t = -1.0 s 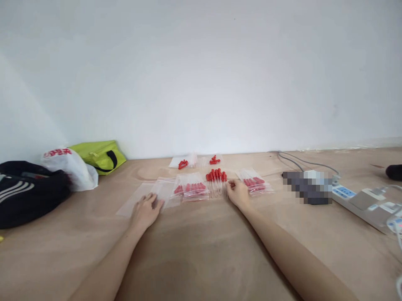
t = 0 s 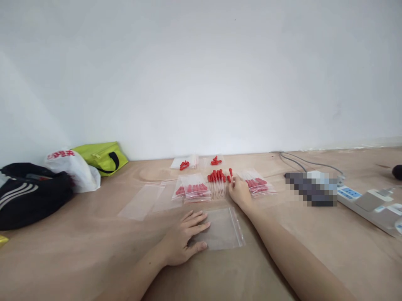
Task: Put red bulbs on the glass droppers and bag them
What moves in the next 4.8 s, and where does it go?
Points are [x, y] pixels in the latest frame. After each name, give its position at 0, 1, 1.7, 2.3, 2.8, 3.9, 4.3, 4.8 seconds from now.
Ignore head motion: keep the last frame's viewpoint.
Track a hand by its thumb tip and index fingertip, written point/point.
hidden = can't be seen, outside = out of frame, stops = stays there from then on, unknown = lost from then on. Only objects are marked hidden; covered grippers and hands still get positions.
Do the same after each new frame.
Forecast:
glass dropper with red bulb: [232, 177] [246, 206] [223, 226] stops
glass dropper with red bulb: [229, 182] [229, 182] [229, 182] [229, 182] [242, 184] [235, 210] [224, 222] [224, 222]
right hand: [233, 184]/[232, 179] [247, 201]/[252, 202] [229, 227]/[234, 227] [236, 193]/[237, 191] [242, 192]/[243, 179] [238, 211]/[242, 209] [237, 208]/[238, 216] [221, 183]/[222, 180]

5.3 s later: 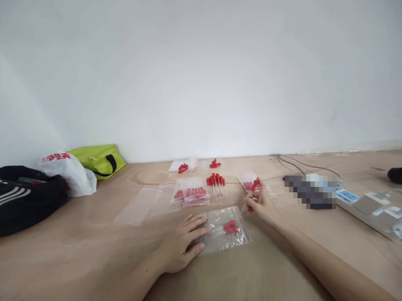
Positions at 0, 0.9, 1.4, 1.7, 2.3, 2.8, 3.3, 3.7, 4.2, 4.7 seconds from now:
glass dropper with red bulb: [252, 191] [236, 212] [233, 213] [231, 214] [223, 223] [222, 219] stops
glass dropper with red bulb: hidden hidden hidden hidden hidden [225, 186] [229, 184] [260, 196] [243, 208] [224, 222]
left hand: [202, 246]/[213, 231] [202, 245]/[211, 222] [201, 245]/[210, 222] unknown
right hand: [244, 197]/[255, 179] [237, 212]/[241, 211] [241, 207]/[240, 208] [238, 209]/[237, 211] [231, 218]/[232, 222] [232, 193]/[233, 194] [228, 188]/[228, 181] [252, 197]/[262, 184] [247, 204]/[249, 204] [238, 212]/[241, 223]

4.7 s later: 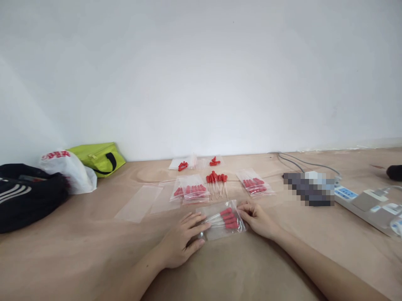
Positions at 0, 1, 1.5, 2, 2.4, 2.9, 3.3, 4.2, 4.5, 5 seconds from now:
clear zip bag: [220, 221] [220, 218] [221, 217] [221, 217] [222, 220] [221, 223] [225, 217] [244, 182] stops
clear zip bag: [139, 203] [139, 203] [139, 203] [139, 203] [139, 203] [139, 203] [139, 203] [144, 197] [196, 208] [213, 226]
glass dropper with red bulb: [225, 184] [258, 191] [248, 200] [235, 208] [224, 218] [222, 222] hidden hidden hidden hidden
left hand: [202, 241]/[212, 226] [201, 241]/[211, 224] [201, 242]/[211, 224] [201, 242]/[211, 225] [202, 242]/[213, 228] [202, 241]/[213, 229] [199, 233]/[206, 221] [137, 202]/[140, 203] [184, 215]/[195, 205] [203, 238]/[213, 225]
right hand: [237, 209]/[240, 220] [253, 192]/[262, 179] [247, 198]/[255, 194] [238, 208]/[242, 207] [235, 208]/[236, 217] [236, 200]/[239, 206] [237, 204]/[239, 210] [254, 181]/[263, 178] [234, 186]/[231, 187] [222, 182]/[223, 177]

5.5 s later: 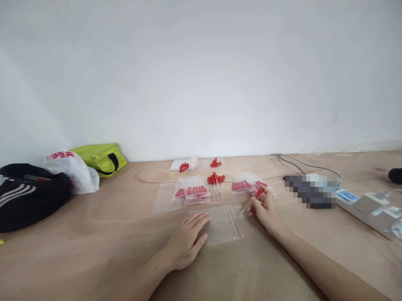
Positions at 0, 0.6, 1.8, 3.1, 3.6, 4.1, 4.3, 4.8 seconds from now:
glass dropper with red bulb: [252, 200] [240, 207] [232, 217] [221, 226] [223, 230] stops
glass dropper with red bulb: hidden hidden hidden [223, 184] [223, 183] [239, 187] [248, 189] [246, 204]
left hand: [205, 236]/[212, 220] [205, 236]/[210, 222] [206, 237]/[212, 222] [204, 235]/[212, 230] [206, 238]/[214, 230] [204, 237]/[215, 230] [203, 237]/[215, 229] [205, 240]/[214, 220]
right hand: [251, 198]/[258, 186] [244, 204]/[246, 201] [238, 221]/[242, 218] [235, 218]/[228, 222] [223, 186]/[223, 182] unknown

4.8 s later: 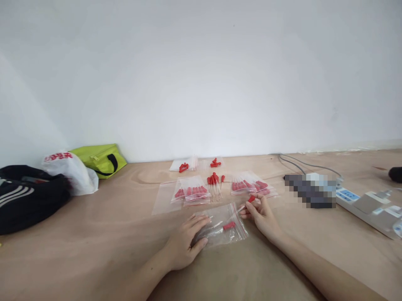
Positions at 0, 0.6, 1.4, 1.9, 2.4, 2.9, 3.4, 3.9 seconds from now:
glass dropper with red bulb: [246, 204] [224, 225] stops
glass dropper with red bulb: [222, 183] [222, 183] [220, 183] [249, 189] [238, 206] [224, 220] [218, 216] [218, 216]
glass dropper with red bulb: hidden hidden hidden [220, 183] [220, 183] [220, 183] [220, 183] [225, 177]
left hand: [205, 240]/[213, 221] [204, 240]/[213, 221] [206, 242]/[215, 229] [205, 241]/[214, 228] [206, 241]/[213, 220] [206, 241]/[213, 220] [206, 241]/[217, 229] unknown
right hand: [247, 202]/[250, 197] [233, 222]/[233, 222] [219, 186]/[220, 180] [246, 192]/[254, 176] [245, 202]/[250, 200] [232, 217]/[233, 218] [230, 191]/[227, 187] [224, 181]/[225, 170]

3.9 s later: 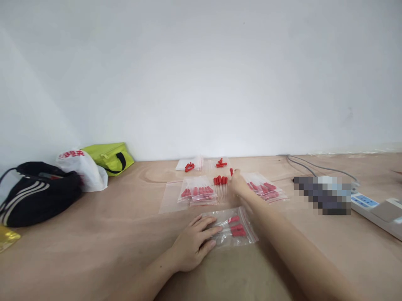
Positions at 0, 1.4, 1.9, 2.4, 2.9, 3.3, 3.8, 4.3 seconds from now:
glass dropper with red bulb: [232, 177] [228, 220] stops
glass dropper with red bulb: hidden [226, 185] [229, 180] [260, 202] [263, 206] [261, 207] [242, 214] [229, 226]
right hand: [230, 181]/[231, 170] [240, 194]/[239, 196] [228, 184]/[228, 174] [257, 201]/[265, 194] [259, 202]/[267, 196] [257, 204]/[264, 197] [247, 213]/[246, 210] [243, 213]/[242, 224]

